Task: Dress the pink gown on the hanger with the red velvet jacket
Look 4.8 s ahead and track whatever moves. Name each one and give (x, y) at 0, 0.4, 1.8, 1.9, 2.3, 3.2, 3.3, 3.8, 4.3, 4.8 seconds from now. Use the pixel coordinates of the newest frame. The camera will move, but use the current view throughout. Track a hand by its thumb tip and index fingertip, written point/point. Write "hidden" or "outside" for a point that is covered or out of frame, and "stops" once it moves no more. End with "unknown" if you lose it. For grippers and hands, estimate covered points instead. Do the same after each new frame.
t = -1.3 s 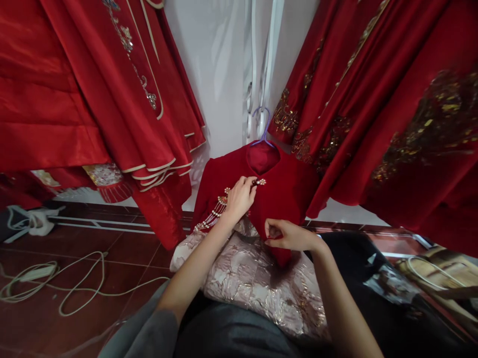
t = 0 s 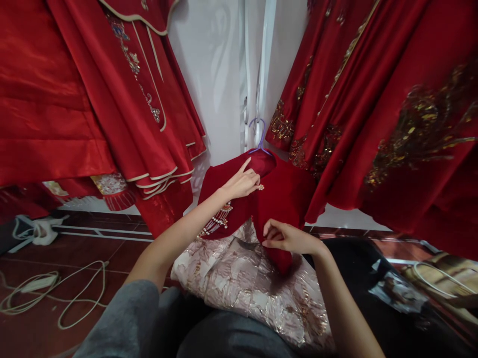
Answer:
red velvet jacket: (263, 197) (265, 205) (211, 223) (215, 232) stops
pink brocade gown: (252, 278) (252, 278) (261, 258) (260, 257) (261, 257) (263, 265) (264, 265) (264, 259) stops
left hand: (261, 186)/(258, 185) (238, 173)/(250, 158) (209, 204)/(204, 203) (219, 179)/(214, 181) (222, 172)/(220, 169) (241, 191)/(241, 192) (251, 191)/(253, 190) (264, 203)/(265, 203) (262, 198)/(263, 200) (262, 187)/(263, 194)
right hand: (265, 243)/(268, 235) (254, 176)/(270, 169) (294, 172)/(293, 176) (295, 172)/(294, 174) (301, 178)/(300, 171) (307, 195)/(306, 199) (305, 189)/(304, 191) (314, 182)/(314, 186) (330, 185)/(331, 189) (299, 163)/(297, 164)

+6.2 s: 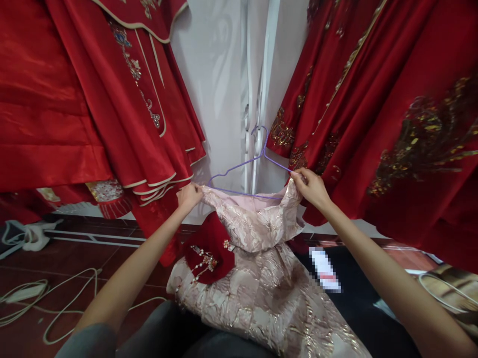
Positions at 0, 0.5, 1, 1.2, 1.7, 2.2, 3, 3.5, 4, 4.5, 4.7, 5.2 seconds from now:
red velvet jacket: (209, 250) (209, 250) (209, 250) (208, 250) (238, 184) (252, 182) (258, 177) (259, 178) (262, 182) (261, 184) (261, 185) (266, 201)
left hand: (200, 190)/(202, 190) (216, 171)/(218, 172) (223, 202)/(214, 203) (218, 219)/(213, 217) (231, 163)/(231, 160) (242, 154)/(242, 152) (244, 159)/(239, 158) (228, 166)/(221, 160) (205, 178)/(205, 168) (215, 186)/(212, 174) (230, 181)/(226, 175) (245, 200)/(247, 188)
right hand: (294, 175)/(292, 177) (291, 176)/(290, 180) (291, 177)/(291, 183) (291, 177)/(293, 184) (290, 176)/(295, 185) (276, 170)/(269, 184) (291, 171)/(286, 163) (312, 166)/(303, 159) (336, 187)/(329, 181) (336, 205)/(326, 198) (303, 212)/(295, 208) (271, 223)/(273, 206)

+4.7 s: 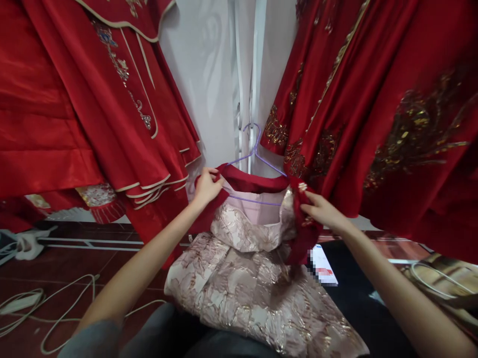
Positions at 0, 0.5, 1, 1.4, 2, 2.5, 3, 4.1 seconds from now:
red velvet jacket: (255, 184) (261, 200) (259, 200) (258, 204) (258, 205) (259, 205) (259, 205) (255, 205)
left hand: (225, 181)/(220, 174) (240, 199)/(241, 187) (246, 199)/(246, 195) (247, 200)/(249, 197) (256, 199)/(254, 199) (258, 197)/(256, 199) (256, 198)/(254, 200) (231, 235)/(231, 231)
right hand: (298, 209)/(290, 206) (267, 221)/(268, 204) (255, 203)/(255, 193) (256, 196)/(257, 196) (259, 193)/(262, 190) (260, 193)/(261, 189) (259, 195)/(259, 189) (280, 209)/(284, 211)

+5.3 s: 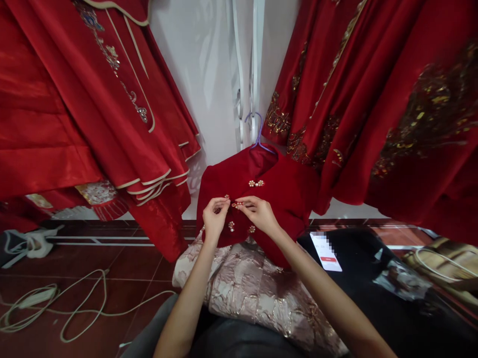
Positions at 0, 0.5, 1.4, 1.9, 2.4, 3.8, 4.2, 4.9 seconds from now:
left hand: (229, 201)/(228, 201) (231, 205)/(230, 200) (236, 231)/(235, 229) (236, 233)/(235, 229) (236, 232)/(235, 228) (237, 231)/(235, 226) (235, 228)/(233, 226) (239, 230)/(237, 229)
right hand: (239, 207)/(236, 203) (235, 202)/(231, 198) (249, 234)/(253, 229) (240, 235)/(243, 228) (241, 230)/(240, 225) (245, 227)/(240, 224) (253, 221)/(248, 219) (244, 232)/(243, 227)

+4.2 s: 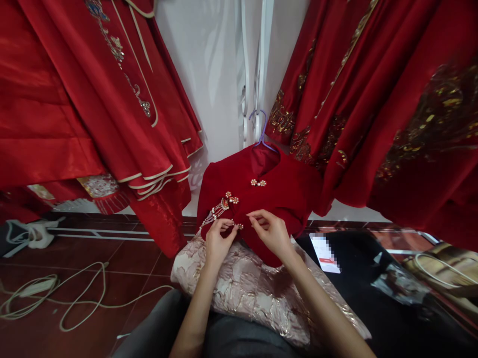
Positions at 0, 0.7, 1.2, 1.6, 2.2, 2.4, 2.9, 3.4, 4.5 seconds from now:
left hand: (235, 226)/(233, 224) (239, 228)/(236, 227) (238, 229)/(235, 228) (239, 230)/(238, 229) (234, 199)/(235, 201) (234, 200)/(235, 201) (236, 201)/(234, 201) (236, 201)/(231, 203) (262, 190)/(264, 190)
right hand: (253, 219)/(248, 217) (243, 230)/(243, 225) (242, 230)/(242, 227) (242, 239)/(243, 228) (255, 238)/(256, 230) (253, 239)/(253, 231) (251, 239)/(251, 231) (250, 239)/(253, 233) (270, 231)/(270, 228)

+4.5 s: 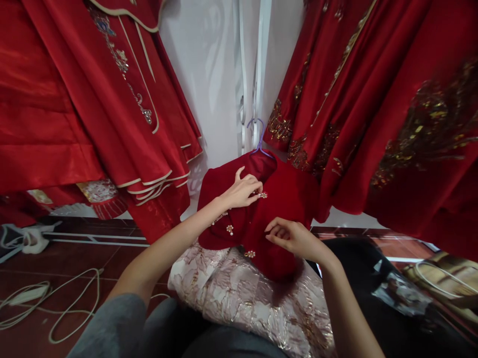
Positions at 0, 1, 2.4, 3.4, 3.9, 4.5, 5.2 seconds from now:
red velvet jacket: (258, 209) (260, 174) (212, 250) stops
pink brocade gown: (251, 288) (251, 288) (260, 265) (266, 271) (266, 273) (264, 274) (259, 267)
left hand: (260, 195)/(262, 195) (205, 173)/(207, 164) (218, 171)/(216, 174) (264, 206)/(260, 206) (261, 206)/(257, 209) (254, 192)/(254, 197) (205, 188)/(203, 190)
right hand: (268, 237)/(267, 234) (304, 182)/(307, 173) (313, 175)/(313, 173) (317, 187)/(313, 185) (339, 191)/(336, 189) (297, 170)/(294, 172) (301, 170)/(298, 168)

